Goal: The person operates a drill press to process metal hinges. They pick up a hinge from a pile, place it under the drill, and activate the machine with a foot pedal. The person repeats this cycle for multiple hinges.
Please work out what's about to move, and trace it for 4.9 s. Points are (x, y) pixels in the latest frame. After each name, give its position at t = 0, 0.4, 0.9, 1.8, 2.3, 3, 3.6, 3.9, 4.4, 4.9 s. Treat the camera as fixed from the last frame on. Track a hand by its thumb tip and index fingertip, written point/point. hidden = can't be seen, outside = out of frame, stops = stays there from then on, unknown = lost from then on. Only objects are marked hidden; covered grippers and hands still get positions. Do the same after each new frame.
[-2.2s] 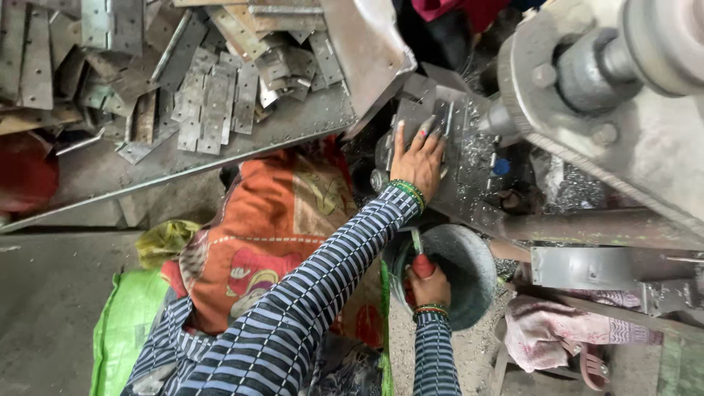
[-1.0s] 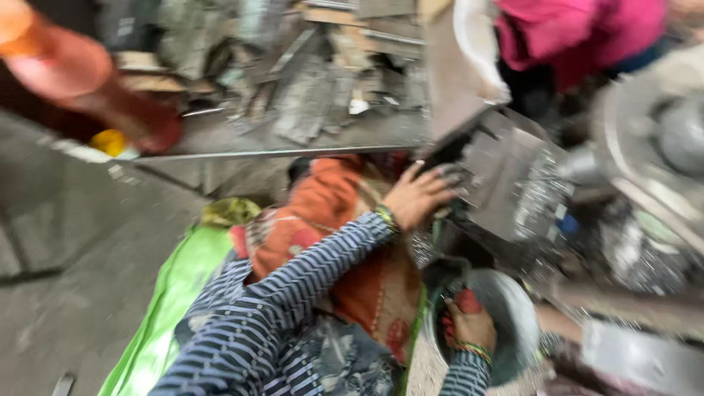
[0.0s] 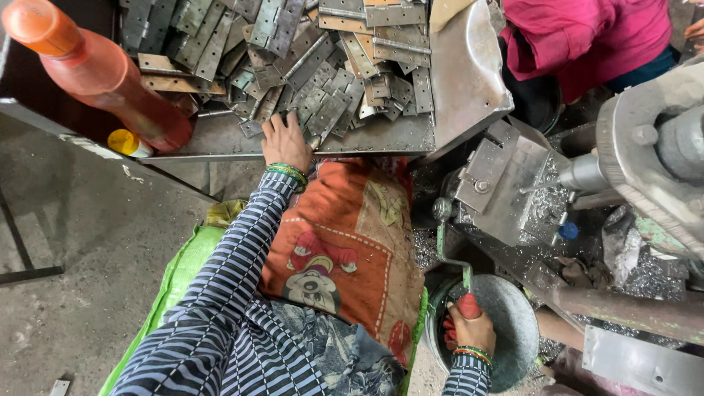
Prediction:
steel butt hinge: (299, 112) (304, 113) (476, 197) (504, 205) (503, 207) (509, 194) (508, 192) (513, 182) (515, 172) (517, 163)
crank lever with red grip: (469, 307) (467, 307) (464, 310) (461, 318) (460, 314) (464, 317) (460, 315) (481, 318) (478, 320) (469, 317)
left hand: (303, 142)/(291, 111) (299, 147)/(290, 122) (445, 215)/(472, 210) (500, 247)/(504, 215) (495, 247)/(502, 215) (504, 234)/(508, 205) (499, 225)/(509, 199) (513, 220)/(517, 191) (509, 204)/(517, 179) (515, 199)/(523, 165)
right hand: (449, 305)/(459, 312) (449, 306)/(461, 313) (448, 309)/(465, 316) (445, 312)/(467, 320) (447, 308)/(465, 315) (450, 311)/(468, 320) (446, 309)/(463, 316) (461, 322)/(466, 336) (460, 325)/(475, 333) (450, 313)/(466, 320)

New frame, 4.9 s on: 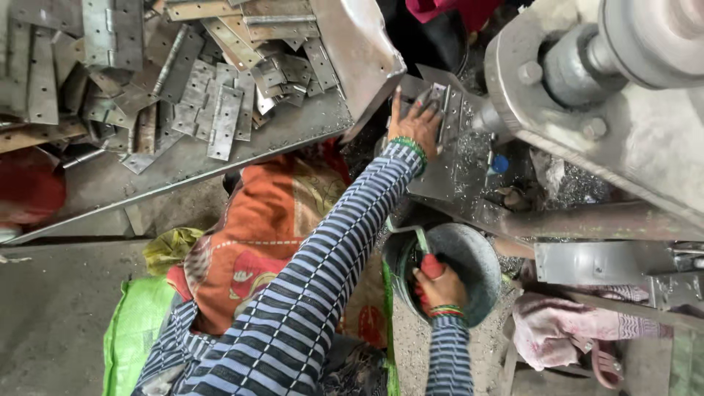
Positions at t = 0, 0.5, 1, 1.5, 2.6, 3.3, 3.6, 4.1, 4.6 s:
steel butt hinge: (433, 110) (437, 172) (452, 139) (419, 166) (427, 163) (431, 160) (429, 160) (429, 152) (431, 141)
crank lever with red grip: (431, 267) (438, 259) (436, 259) (436, 262) (427, 267) (428, 266) (427, 266) (444, 259) (434, 264)
left hand: (441, 145)/(441, 109) (420, 198)/(430, 183) (452, 152)/(443, 130) (436, 203)/(428, 165) (435, 201)/(433, 167) (437, 196)/(433, 164) (433, 197)/(430, 164) (432, 182)/(440, 166) (433, 180)/(439, 168)
right hand: (413, 270)/(430, 271) (420, 267)/(429, 273) (417, 265)/(438, 268) (420, 269)/(431, 275) (413, 266)/(432, 266) (414, 267)/(430, 268) (413, 266)/(423, 271) (430, 271)/(438, 276) (418, 269)/(437, 270)

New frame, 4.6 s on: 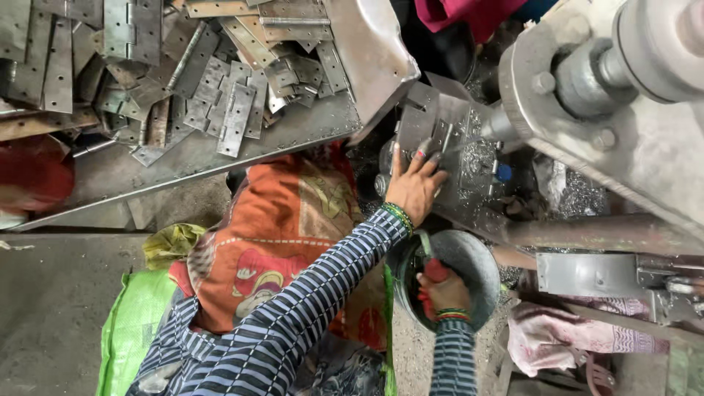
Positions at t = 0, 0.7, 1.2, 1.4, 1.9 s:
steel butt hinge: (437, 148) (440, 141) (440, 131) (441, 120) (439, 118)
left hand: (438, 187)/(444, 175) (440, 177)/(446, 145) (432, 161)/(440, 126) (436, 151)/(441, 120) (433, 161)/(445, 134)

